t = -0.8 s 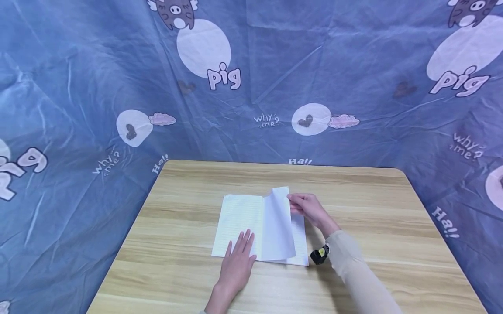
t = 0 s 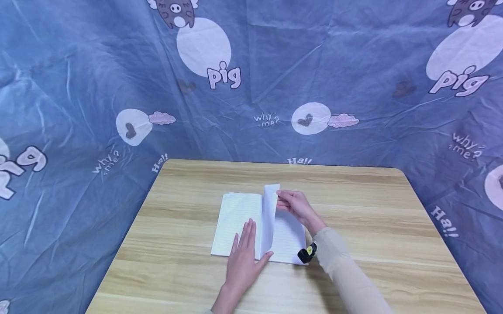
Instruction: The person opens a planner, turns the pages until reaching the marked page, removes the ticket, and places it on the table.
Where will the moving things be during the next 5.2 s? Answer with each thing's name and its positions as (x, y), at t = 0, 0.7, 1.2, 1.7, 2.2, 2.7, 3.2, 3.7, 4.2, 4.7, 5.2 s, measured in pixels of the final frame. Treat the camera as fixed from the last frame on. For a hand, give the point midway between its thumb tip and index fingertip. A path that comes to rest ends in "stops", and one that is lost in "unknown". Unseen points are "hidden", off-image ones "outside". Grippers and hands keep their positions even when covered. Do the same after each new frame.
left hand: (267, 241) (245, 236) (262, 239) (261, 247) unknown
right hand: (282, 194) (280, 194) (289, 199) (294, 206) (298, 206) (300, 204) (299, 204) (299, 202) (302, 201) stops

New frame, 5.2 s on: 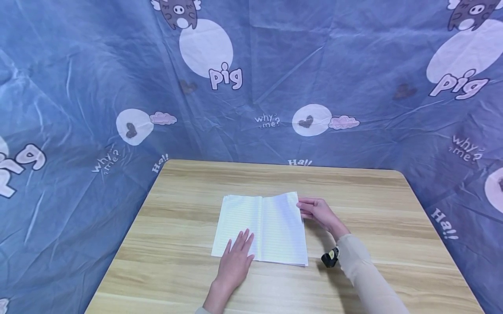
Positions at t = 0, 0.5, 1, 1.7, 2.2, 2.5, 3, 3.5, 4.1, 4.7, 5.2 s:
right hand: (304, 204) (297, 201) (288, 198) (277, 196) (280, 194) (285, 196) (291, 200) (297, 203) (297, 205) (291, 209) (289, 211)

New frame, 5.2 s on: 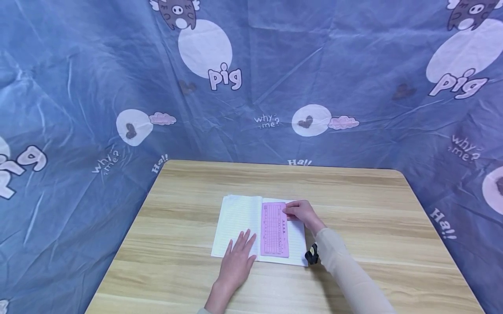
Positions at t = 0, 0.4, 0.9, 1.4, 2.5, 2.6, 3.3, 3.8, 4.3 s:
pink paper ticket: (274, 229) (277, 229) (285, 230) (293, 230) (313, 233) (315, 232) (325, 234) stops
right hand: (289, 211) (292, 212) (301, 212) (309, 214) (328, 215) (330, 216) (340, 217) stops

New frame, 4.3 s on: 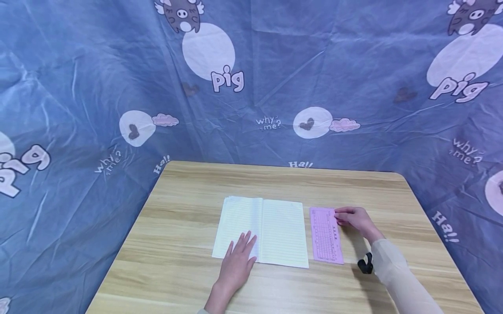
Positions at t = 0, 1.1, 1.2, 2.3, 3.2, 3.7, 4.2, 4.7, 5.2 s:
white lined notebook: (260, 231) (260, 231) (260, 231) (260, 231) (261, 230) (261, 230) (261, 229) (265, 227) (275, 229)
right hand: (342, 216) (308, 262) (307, 265) (304, 277) stops

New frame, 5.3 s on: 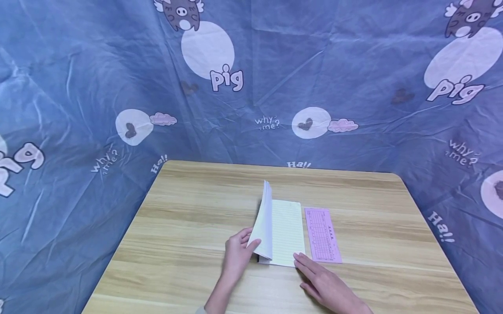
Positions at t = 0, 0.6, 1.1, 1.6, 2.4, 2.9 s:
left hand: (263, 236) (288, 240) (298, 250) (301, 255) (299, 263) (285, 264)
right hand: (303, 277) (303, 277) (306, 274) (312, 257) (309, 260) (302, 264)

